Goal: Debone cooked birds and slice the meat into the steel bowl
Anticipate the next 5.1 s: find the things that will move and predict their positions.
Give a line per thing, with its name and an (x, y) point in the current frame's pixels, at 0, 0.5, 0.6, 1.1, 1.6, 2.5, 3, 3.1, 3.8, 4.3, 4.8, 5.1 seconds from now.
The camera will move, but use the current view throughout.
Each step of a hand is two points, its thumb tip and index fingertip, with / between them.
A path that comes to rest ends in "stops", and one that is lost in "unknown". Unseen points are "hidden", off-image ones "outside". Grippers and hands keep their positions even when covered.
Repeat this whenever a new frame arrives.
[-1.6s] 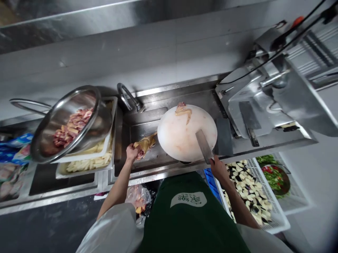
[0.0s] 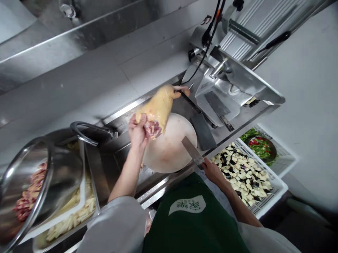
steel cleaver: (193, 151) (191, 147) (187, 144) (174, 141) (169, 146) (171, 149) (130, 130) (142, 147) (150, 151) (151, 155) (142, 140) (151, 159)
yellow-skinned half bird: (157, 112) (171, 132) (170, 133) (164, 131) (166, 131) (164, 134) stops
bird wing: hidden hidden hidden (133, 124) (143, 144) (159, 159) (158, 163) (158, 163) (158, 165) (159, 165) (157, 167) (157, 168)
right hand: (204, 164)/(203, 164) (210, 159)/(206, 157) (207, 156)/(202, 152) (191, 149)/(189, 149) (183, 150)/(182, 149) (186, 157)/(187, 155) (158, 151)/(158, 148) (160, 154)/(163, 152) (170, 162)/(174, 159) (167, 163)/(171, 160) (166, 158)/(170, 155) (169, 166)/(173, 163)

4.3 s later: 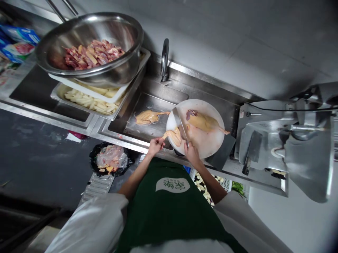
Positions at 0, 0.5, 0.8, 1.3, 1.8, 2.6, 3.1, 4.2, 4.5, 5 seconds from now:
steel cleaver: (180, 124) (192, 108) (176, 126) (200, 104) (202, 106) (189, 119) (191, 120) (191, 123) (198, 104) (196, 109)
bird wing: (173, 136) (171, 136) (170, 136) (179, 131) (177, 132) (175, 132) (175, 132) (179, 126) stops
left hand: (165, 137)/(164, 142) (164, 138)/(163, 142) (164, 138)/(162, 143) (173, 135)/(171, 136) (171, 137)/(166, 136) (167, 138)/(162, 139) (167, 137)/(161, 138) (171, 134)/(167, 133) stops
right hand: (187, 142)/(188, 142) (195, 139)/(196, 139) (184, 145)/(185, 146) (202, 134)/(203, 135) (202, 138)/(203, 139) (190, 145)/(191, 146) (197, 138)/(198, 142) (194, 145)/(196, 145) (198, 136)/(199, 136) (197, 134)/(199, 135)

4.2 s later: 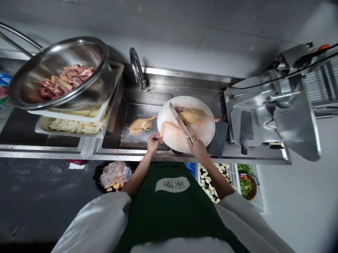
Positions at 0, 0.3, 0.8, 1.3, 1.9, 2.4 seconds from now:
steel cleaver: (180, 120) (179, 101) (179, 106) (177, 107) (179, 123) (175, 116)
left hand: (164, 136)/(160, 136) (163, 136)/(160, 137) (162, 137)/(160, 138) (164, 138)/(160, 139) (165, 134)/(165, 135) (158, 121)/(157, 118)
right hand: (188, 140)/(190, 140) (187, 131)/(190, 131) (186, 129)/(189, 130) (181, 133)/(183, 132) (186, 140)/(187, 143) (183, 134)/(186, 134)

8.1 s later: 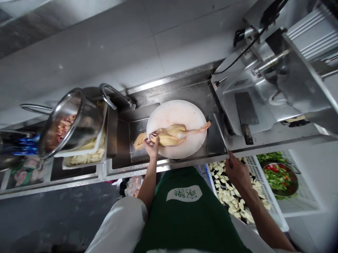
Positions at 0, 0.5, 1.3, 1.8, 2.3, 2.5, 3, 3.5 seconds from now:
steel cleaver: (221, 134) (173, 140) (178, 136) (179, 126) (175, 122) (181, 123) (178, 127) (183, 122)
left hand: (156, 138)/(149, 137) (174, 143)/(175, 140) (174, 142)/(176, 141) (174, 140)/(175, 136) (175, 140)/(176, 137) (173, 141)/(174, 137) stops
right hand: (225, 159)/(223, 152) (185, 154)/(185, 150) (191, 147)/(191, 141) (189, 135)/(192, 132) (187, 129)/(189, 126) (194, 132)/(196, 129) (191, 135)/(196, 133) (194, 132)/(199, 131)

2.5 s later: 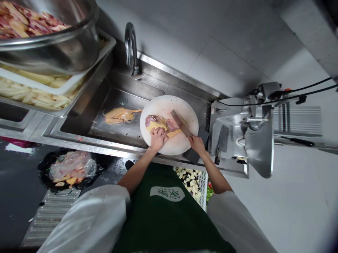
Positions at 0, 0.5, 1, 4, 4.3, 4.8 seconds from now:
steel cleaver: (181, 124) (176, 126) (183, 123) (215, 147) (205, 144) (195, 142)
yellow-skinned half bird: (160, 126) (159, 126) (161, 128) (166, 130) stops
bird leg with foot: hidden (179, 124) (183, 125) (184, 90) (183, 102) (178, 104)
left hand: (166, 136)/(168, 132) (166, 136)/(168, 134) (166, 136)/(167, 134) (183, 101)/(183, 103) (182, 102)/(183, 98) (160, 126)/(157, 120)
right hand: (189, 137)/(189, 136) (185, 138)/(187, 139) (190, 137)/(191, 138) (211, 160)/(208, 169) (202, 158)/(201, 167) (194, 157)/(191, 164)

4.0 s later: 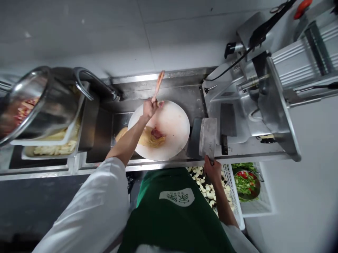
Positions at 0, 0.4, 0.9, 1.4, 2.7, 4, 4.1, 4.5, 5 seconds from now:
steel cleaver: (208, 138) (197, 138) (185, 139) (181, 137) (188, 141) (153, 128) (151, 126) (147, 123) hidden
yellow-skinned half bird: (152, 138) (152, 138) (149, 138) (148, 145) (156, 134) (155, 145) stops
bird leg with foot: (157, 90) (164, 101) (160, 105) stops
left hand: (156, 103)/(159, 104) (156, 104)/(158, 99) (141, 138)/(140, 132) (136, 149)/(139, 143) (152, 138)/(157, 131) (147, 134)/(143, 126) stops
right hand: (205, 156)/(206, 167) (196, 155)/(198, 165) (187, 156)/(188, 164) (183, 153)/(186, 161) (190, 157)/(189, 162) (158, 140)/(160, 139) (157, 138)/(159, 138) (156, 139)/(158, 138) unknown

